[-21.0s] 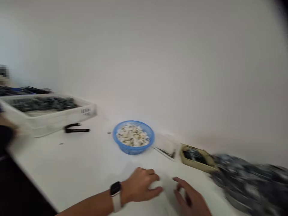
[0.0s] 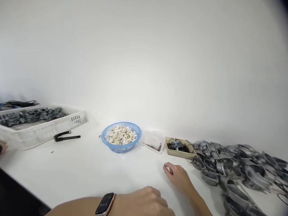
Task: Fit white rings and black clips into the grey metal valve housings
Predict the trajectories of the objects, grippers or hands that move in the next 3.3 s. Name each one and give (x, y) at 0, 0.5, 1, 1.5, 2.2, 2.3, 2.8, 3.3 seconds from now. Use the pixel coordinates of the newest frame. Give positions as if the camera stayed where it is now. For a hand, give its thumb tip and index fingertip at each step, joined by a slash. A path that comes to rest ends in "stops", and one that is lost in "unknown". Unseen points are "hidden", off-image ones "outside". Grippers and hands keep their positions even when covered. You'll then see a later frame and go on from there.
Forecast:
left hand: outside (99, 155)/(95, 155) (34, 156)/(29, 159) (55, 155)/(51, 153) (65, 146)/(60, 147) (75, 134)/(71, 136) (148, 165)/(148, 167) (146, 171)/(148, 172)
right hand: (166, 167)/(165, 170) (166, 166)/(165, 169) (168, 166)/(167, 170) (169, 165)/(167, 168) (170, 165)/(166, 164) (169, 165)/(166, 164) (158, 166)/(158, 167) (149, 167)/(153, 178)

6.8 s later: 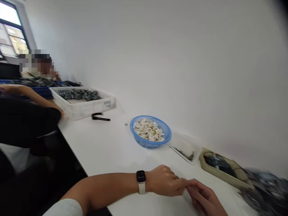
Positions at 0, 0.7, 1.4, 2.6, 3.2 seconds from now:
left hand: (184, 188)/(187, 182) (183, 185)/(181, 187) (180, 186)/(181, 187) stops

